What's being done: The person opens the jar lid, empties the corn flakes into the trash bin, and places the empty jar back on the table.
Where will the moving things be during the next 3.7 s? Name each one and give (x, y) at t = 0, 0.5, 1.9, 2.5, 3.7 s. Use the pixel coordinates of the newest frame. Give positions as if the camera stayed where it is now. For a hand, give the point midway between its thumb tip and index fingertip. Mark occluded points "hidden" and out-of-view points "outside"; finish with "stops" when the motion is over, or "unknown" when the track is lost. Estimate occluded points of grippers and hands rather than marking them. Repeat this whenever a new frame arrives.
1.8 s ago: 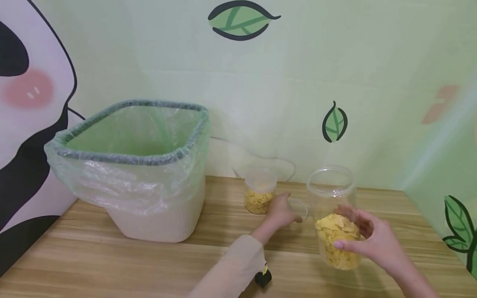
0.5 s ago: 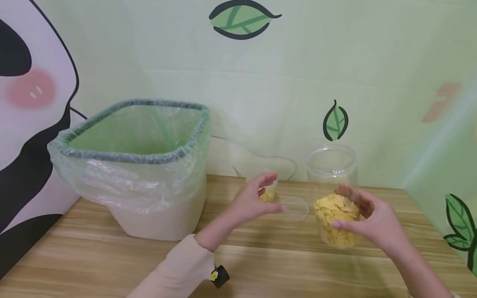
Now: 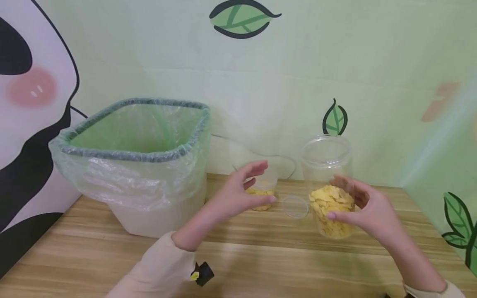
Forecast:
tall clear plastic jar: (330, 187) (321, 178) (284, 158) (270, 145) (238, 114)
left hand: (267, 177) (251, 170) (109, 130) (68, 130) (79, 140)
right hand: (321, 189) (312, 183) (285, 168) (272, 155) (247, 126)

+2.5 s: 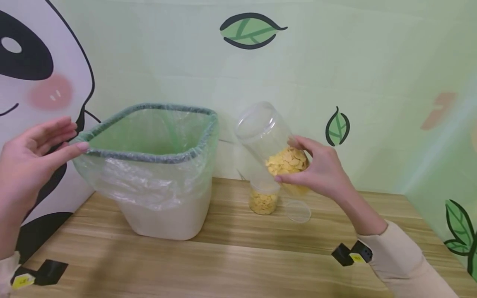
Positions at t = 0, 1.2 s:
tall clear plastic jar: (274, 149) (245, 119)
left hand: (87, 132) (95, 142)
right hand: (276, 158) (253, 131)

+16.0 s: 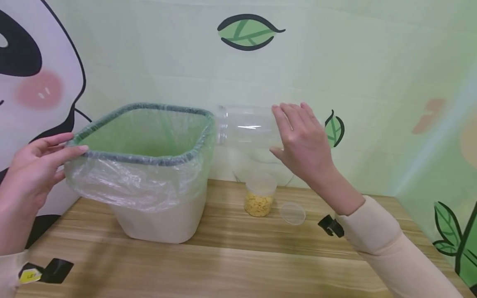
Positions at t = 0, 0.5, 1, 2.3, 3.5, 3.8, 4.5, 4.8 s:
tall clear plastic jar: (257, 127) (270, 136) (283, 145) (313, 171) (334, 188) (336, 189) stops
right hand: (268, 130) (281, 140) (294, 151) (317, 177) (325, 190) (327, 191) (323, 194) (321, 194)

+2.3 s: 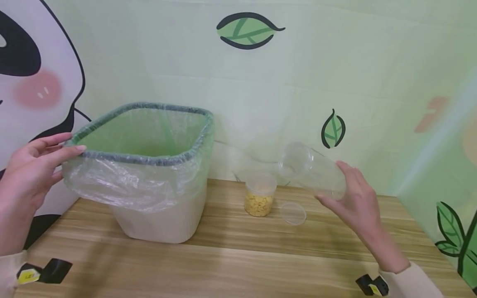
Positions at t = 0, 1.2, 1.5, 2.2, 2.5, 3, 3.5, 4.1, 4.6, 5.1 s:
tall clear plastic jar: (313, 171) (335, 188) (337, 189) (335, 191) (336, 193) (332, 193) stops
right hand: (317, 177) (326, 190) (328, 191) (323, 194) (322, 194) (318, 194) stops

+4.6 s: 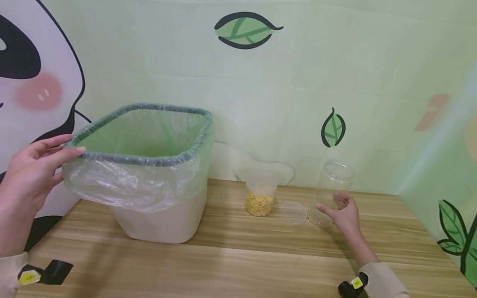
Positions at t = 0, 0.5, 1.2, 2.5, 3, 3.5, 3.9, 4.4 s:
left hand: (91, 144) (92, 142) (79, 145) (106, 180) (141, 195) (182, 204) (219, 205) (239, 196)
right hand: (318, 194) (318, 195) (328, 195) (317, 211) (299, 212) (286, 213) (278, 210) (273, 206)

